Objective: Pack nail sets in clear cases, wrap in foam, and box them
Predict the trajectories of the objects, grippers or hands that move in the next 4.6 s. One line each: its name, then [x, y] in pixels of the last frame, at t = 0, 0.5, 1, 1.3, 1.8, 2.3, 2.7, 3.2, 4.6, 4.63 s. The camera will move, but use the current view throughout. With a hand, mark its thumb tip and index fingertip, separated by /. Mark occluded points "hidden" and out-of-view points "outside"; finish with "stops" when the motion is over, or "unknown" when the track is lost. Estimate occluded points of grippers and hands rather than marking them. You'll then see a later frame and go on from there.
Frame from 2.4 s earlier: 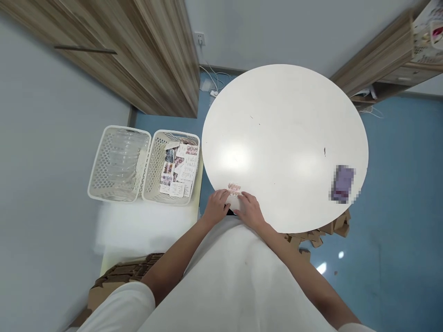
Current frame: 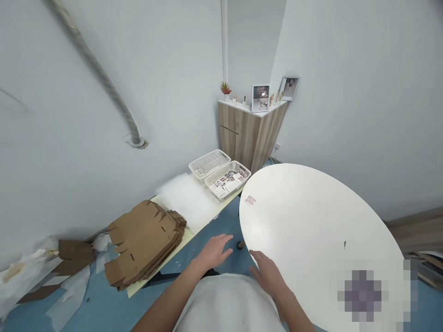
clear hinged plastic case: hidden hidden hidden hidden [199, 171] [201, 172] [200, 170] [197, 170] [303, 243] [306, 244]
left hand: [233, 250]/[235, 238] [201, 245]/[206, 233] [189, 234]/[195, 223] [185, 211]/[188, 205] [197, 171]/[197, 167] [199, 173]/[199, 168] [196, 170]/[198, 166] [194, 170]/[194, 167] [294, 225]/[290, 216] [296, 228]/[292, 220]
right hand: [254, 268]/[248, 251] [225, 255]/[223, 240] unknown

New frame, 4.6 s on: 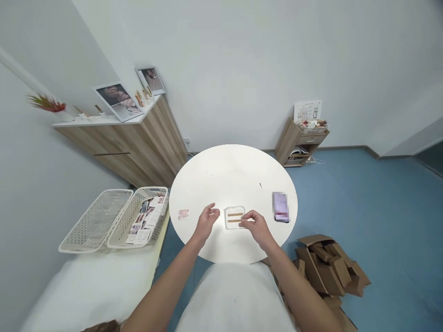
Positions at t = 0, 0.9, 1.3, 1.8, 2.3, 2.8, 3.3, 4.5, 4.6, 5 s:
clear hinged plastic case: [235, 218] [246, 214] [247, 214] [247, 213] [248, 216] [240, 218] [239, 222] [237, 218] stops
left hand: [221, 212]/[219, 206] [239, 210]/[239, 207] [246, 228]/[236, 203] [246, 227]/[238, 207] [244, 223]/[238, 210] [239, 228]/[231, 217] [234, 232]/[230, 224] [236, 233]/[231, 223] [236, 234]/[230, 224] [226, 245]/[224, 236]
right hand: [242, 222]/[246, 221] [254, 232]/[250, 215] [252, 227]/[250, 214] [252, 224]/[251, 212] [259, 203]/[254, 208] [252, 220]/[249, 217] [245, 230]/[243, 224] [241, 233]/[242, 220] [241, 233]/[242, 220] [244, 233]/[247, 222]

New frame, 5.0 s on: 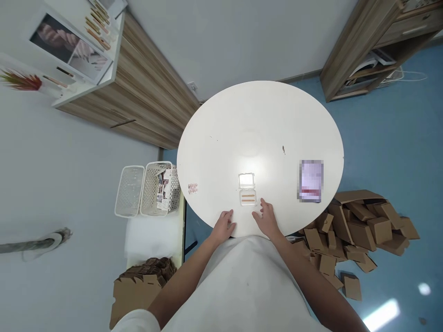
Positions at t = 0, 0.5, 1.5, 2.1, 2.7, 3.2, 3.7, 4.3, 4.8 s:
card of pink press-on nails: [192, 188] [192, 188] [205, 199] [239, 205] [247, 199] [247, 199] [221, 219] [200, 243] [199, 246]
clear hinged plastic case: [247, 193] [247, 193] [247, 193] [247, 193] [247, 193] [247, 194] [220, 214] [199, 239] [198, 243]
left hand: [234, 223]/[234, 211] [191, 199]/[188, 189] [203, 205]/[204, 190] [235, 215]/[236, 197] [243, 208]/[243, 191] [244, 208]/[241, 195] [217, 215]/[216, 210] [191, 237]/[197, 228] [190, 243]/[201, 230]
right hand: [254, 212]/[260, 198] [212, 205]/[214, 191] [210, 207]/[211, 190] [245, 214]/[244, 196] [254, 207]/[251, 191] [251, 210]/[254, 191] [227, 226]/[232, 210] [211, 235]/[212, 224] [209, 240]/[212, 228]

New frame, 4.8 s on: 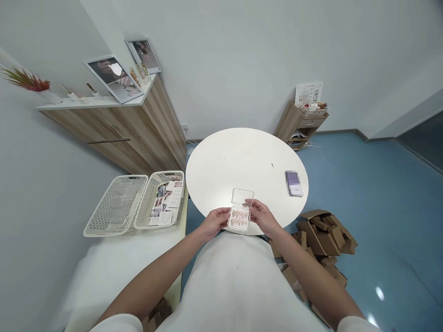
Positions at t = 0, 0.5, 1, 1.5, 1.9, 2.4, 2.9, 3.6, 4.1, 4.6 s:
card of pink press-on nails: [239, 218] [237, 215] [238, 210] [249, 215] [259, 202] [261, 199] [231, 195] [204, 200] [200, 193] [201, 192]
clear hinged plastic case: [239, 213] [237, 214] [238, 210] [249, 214] [260, 202] [262, 198] [231, 195] [203, 199] [200, 193] [201, 192]
left hand: [232, 215]/[234, 211] [230, 212]/[231, 209] [229, 210]/[230, 207] [239, 210]/[242, 209] [258, 210]/[260, 212] [261, 205]/[261, 211] [232, 205]/[223, 198] [204, 205]/[197, 202] [200, 200]/[195, 196] [201, 204]/[193, 198]
right hand: [250, 207]/[247, 203] [248, 209]/[245, 205] [255, 210]/[251, 206] [260, 219]/[259, 211] [269, 207]/[268, 201] [268, 200]/[266, 197] [237, 198]/[238, 194] [206, 207]/[212, 198] [202, 201]/[209, 193] [204, 206]/[211, 193]

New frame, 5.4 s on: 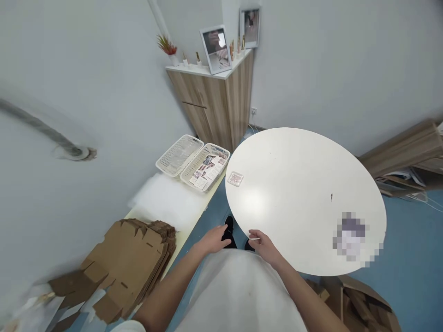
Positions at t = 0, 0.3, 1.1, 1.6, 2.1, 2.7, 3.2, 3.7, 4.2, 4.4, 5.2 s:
white foam sheet: [168, 202] [168, 202] [168, 202] [168, 202] [168, 202] [163, 200] [168, 202] [162, 198] [159, 198] [157, 206] [187, 238]
left hand: [230, 243]/[228, 228] [220, 259]/[216, 240] [172, 288]/[174, 264] [162, 277]/[168, 255] [167, 208]/[169, 207] [175, 202]/[178, 204] [163, 207]/[151, 209] [162, 204]/[165, 205] [145, 202]/[150, 204] [129, 211]/[136, 211] [156, 244]/[154, 239]
right hand: [249, 242]/[248, 233] [245, 257]/[243, 246] [194, 271]/[195, 254] [192, 259]/[188, 247] [186, 216]/[186, 206] [178, 221]/[174, 209] [181, 217]/[175, 208] [179, 212]/[175, 206] [180, 205]/[184, 195] [180, 212]/[192, 198] [194, 230]/[194, 224]

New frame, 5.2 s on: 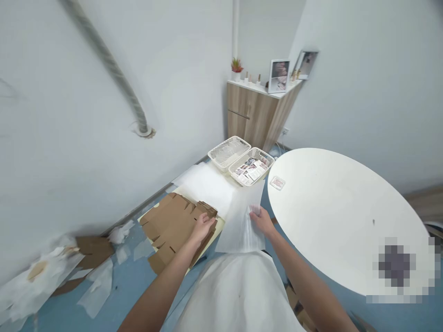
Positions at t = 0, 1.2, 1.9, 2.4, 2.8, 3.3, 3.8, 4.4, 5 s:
card of pink press-on nails: [278, 183] [278, 183] [278, 183] [278, 183] [278, 183] [278, 183] [276, 183] [311, 210] [319, 237]
clear hinged plastic case: [278, 183] [278, 183] [278, 183] [278, 183] [278, 183] [278, 183] [276, 183] [311, 210] [319, 237]
white foam sheet: [242, 219] [324, 228] [324, 226] [326, 223] stops
left hand: [215, 217]/[208, 214] [300, 216]/[302, 213] [304, 217]/[305, 211] [305, 231]/[311, 224] [303, 230]/[310, 223] [283, 206]/[281, 195] [270, 189]/[270, 181] [301, 214]/[303, 205] [308, 242]/[309, 231]
right hand: [252, 213]/[249, 208] [347, 249]/[344, 243] [338, 248]/[351, 240] [321, 242]/[330, 234] [319, 244]/[330, 234] [295, 217]/[300, 209] [275, 190]/[278, 187] [308, 221]/[308, 216] [324, 258]/[321, 245]

